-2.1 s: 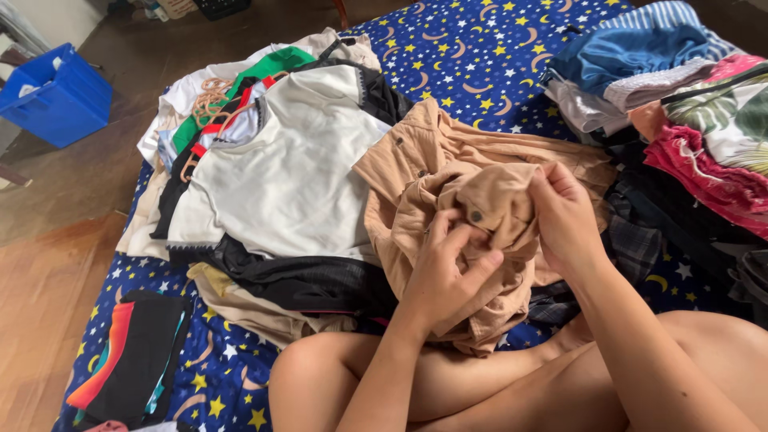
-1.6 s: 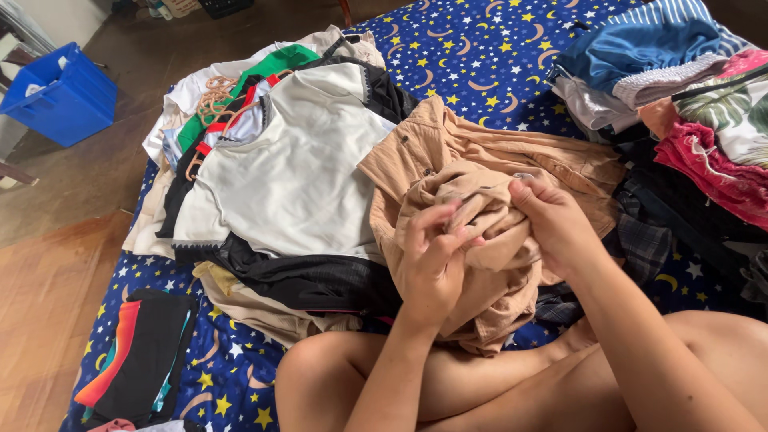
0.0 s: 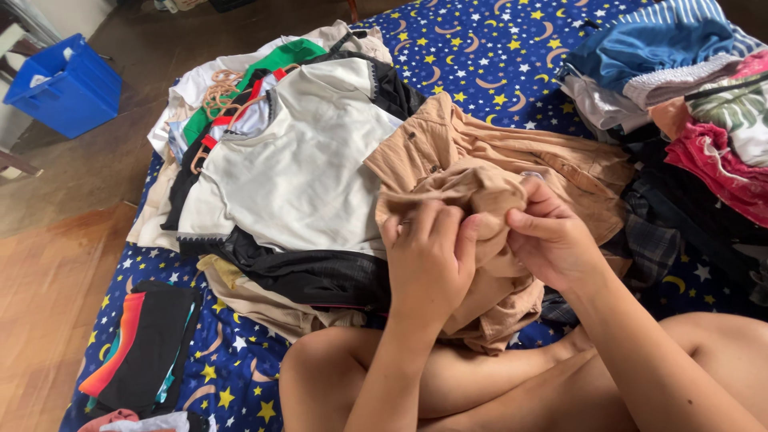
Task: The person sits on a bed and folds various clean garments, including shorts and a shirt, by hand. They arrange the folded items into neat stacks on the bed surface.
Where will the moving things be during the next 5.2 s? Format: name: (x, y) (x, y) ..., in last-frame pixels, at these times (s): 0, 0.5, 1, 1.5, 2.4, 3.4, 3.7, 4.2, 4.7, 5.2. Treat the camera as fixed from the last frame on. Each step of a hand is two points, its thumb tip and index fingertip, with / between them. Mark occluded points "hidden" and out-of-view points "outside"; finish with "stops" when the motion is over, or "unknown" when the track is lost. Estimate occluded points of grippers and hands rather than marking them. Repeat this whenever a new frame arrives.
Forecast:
tan button-up shirt: (490, 206) (492, 194) (490, 206) (488, 201) (486, 207) (494, 199) (493, 193) (492, 191) (490, 185) (487, 191)
left hand: (478, 229)/(455, 214) (508, 253)/(475, 238) (483, 269)/(472, 233) (451, 245)/(433, 225) (441, 224)/(443, 233) (437, 216)/(436, 206) (448, 221)/(442, 204) (457, 225)/(455, 215) (460, 226)/(452, 223) (465, 232)/(444, 227)
right hand: (517, 213)/(520, 205) (502, 240)/(482, 207) (509, 223)/(505, 211) (493, 233)/(479, 221) (494, 216)/(486, 220) (468, 259)/(458, 251) (472, 238)/(476, 232) (470, 236)/(473, 228) (469, 236)/(473, 223) (469, 240)/(478, 237)

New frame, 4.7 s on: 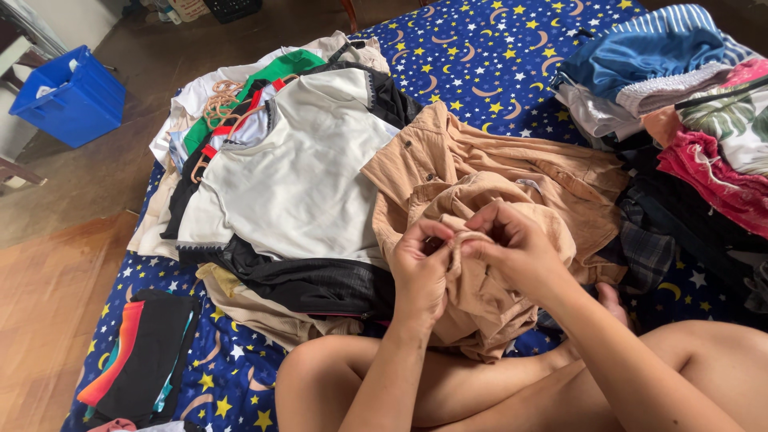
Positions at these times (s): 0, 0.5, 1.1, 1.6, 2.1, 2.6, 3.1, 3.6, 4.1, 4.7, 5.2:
tan button-up shirt: (486, 194) (484, 200) (487, 199) (483, 203) (483, 205) (484, 199) (496, 203) (433, 254) (434, 265) (423, 261) (443, 279)
left hand: (458, 235)/(449, 232) (463, 241)/(442, 236) (466, 243)/(451, 219) (457, 237)/(435, 222) (439, 240)/(427, 219) (452, 235)/(433, 224) (465, 249)/(456, 237) (191, 263)/(141, 274) (380, 279)/(366, 270) (379, 284)/(333, 256) (392, 310)/(409, 287)
right hand: (466, 245)/(470, 232) (466, 249)/(475, 246) (471, 234)/(483, 237) (472, 239)/(468, 233) (470, 246)/(468, 237) (475, 244)/(476, 235) (482, 247)/(479, 235) (495, 255)/(495, 224) (470, 358)/(451, 302) (502, 271)/(491, 248) (503, 232)/(501, 187)

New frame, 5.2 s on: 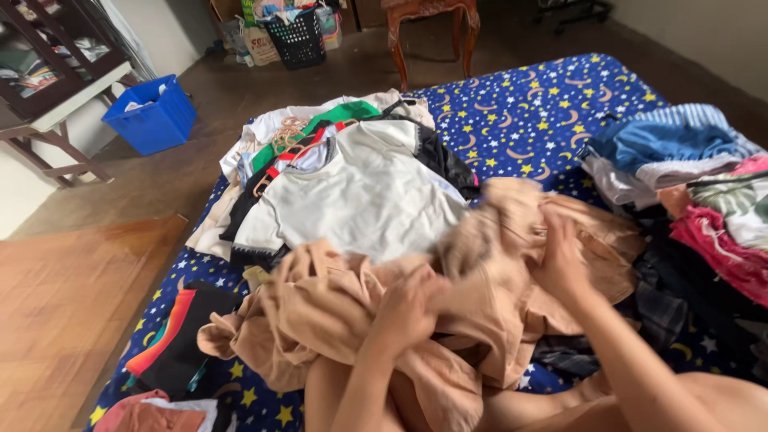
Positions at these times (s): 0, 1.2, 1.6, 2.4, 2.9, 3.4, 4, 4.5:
tan button-up shirt: (468, 288) (458, 296) (428, 319) (439, 310) (435, 306) (434, 305) (436, 308) (444, 314)
left hand: (422, 304)/(440, 286) (397, 262)/(395, 252) (360, 293)/(318, 282) (371, 285)/(372, 294) (397, 297)/(402, 309) (391, 297)/(398, 308) (392, 305)/(384, 293) (386, 301)/(378, 294)
right hand: (524, 259)/(528, 218) (598, 227)/(589, 211) (539, 285)/(526, 250) (515, 278)/(511, 264) (420, 363)/(411, 306) (420, 363)/(400, 336) (446, 337)/(430, 324) (518, 272)/(530, 240)

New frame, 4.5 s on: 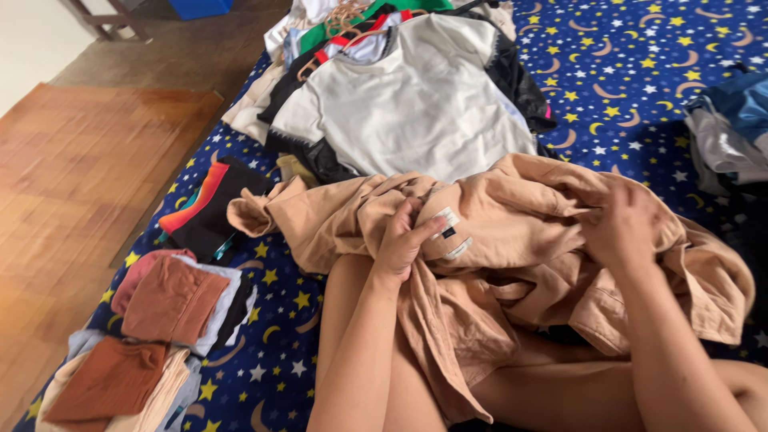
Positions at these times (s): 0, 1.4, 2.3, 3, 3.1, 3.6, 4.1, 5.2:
tan button-up shirt: (492, 246) (493, 248) (511, 246) (491, 243) (504, 237) (499, 251) (527, 237) (492, 252)
left hand: (440, 218)/(432, 210) (467, 229)/(468, 195) (500, 185)/(521, 185) (403, 192)/(418, 186) (377, 189)/(393, 182) (438, 203)/(460, 191) (502, 253)/(512, 249) (469, 218)/(470, 212)
right hand: (580, 221)/(606, 189) (561, 218)/(561, 213) (557, 246)/(539, 229) (627, 228)/(627, 213) (658, 224)/(664, 210) (560, 247)/(563, 205) (673, 174)/(664, 163) (566, 232)/(575, 230)

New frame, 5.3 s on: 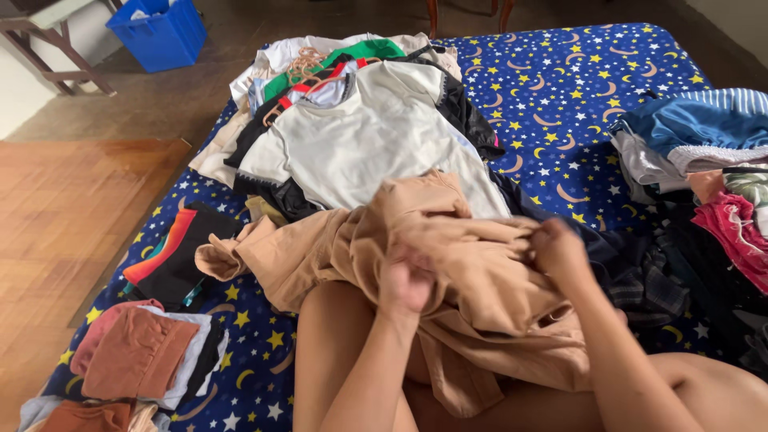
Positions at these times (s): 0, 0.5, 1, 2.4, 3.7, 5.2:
tan button-up shirt: (450, 270) (489, 301) (459, 269) (479, 290) (508, 304) (498, 302)
left hand: (412, 238)/(414, 225) (488, 262)/(467, 219) (443, 228)/(458, 226) (489, 239)/(487, 221) (517, 281)/(534, 274) (492, 292)/(495, 285)
right hand: (542, 232)/(536, 233) (543, 207)/(550, 208) (539, 233)/(541, 217) (530, 231)/(525, 227) (555, 261)/(536, 249) (538, 259)/(524, 256)

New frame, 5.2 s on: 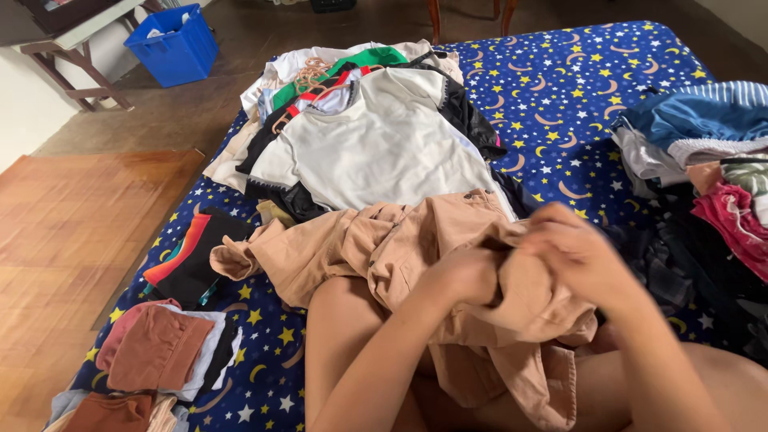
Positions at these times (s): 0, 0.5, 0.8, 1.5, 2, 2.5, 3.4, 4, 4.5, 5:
tan button-up shirt: (504, 294) (464, 262) (471, 257) (500, 242) (478, 279) (489, 275) (463, 283) (475, 276) stops
left hand: (499, 285)/(502, 279) (470, 203)/(468, 191) (467, 203)/(466, 189) (400, 147)/(403, 139) (477, 260)/(478, 241) (489, 283)/(492, 273) (424, 266)/(442, 261) (469, 316)/(463, 281) (420, 271)/(422, 269) (448, 301)/(429, 285)
right hand: (540, 250)/(527, 247) (557, 240)/(551, 236) (526, 206)/(525, 210) (630, 110)/(626, 120) (490, 256)/(491, 252) (535, 245)/(564, 226) (501, 271)/(498, 236) (498, 289)/(506, 286) (496, 297)/(510, 275) (493, 312)/(500, 281)

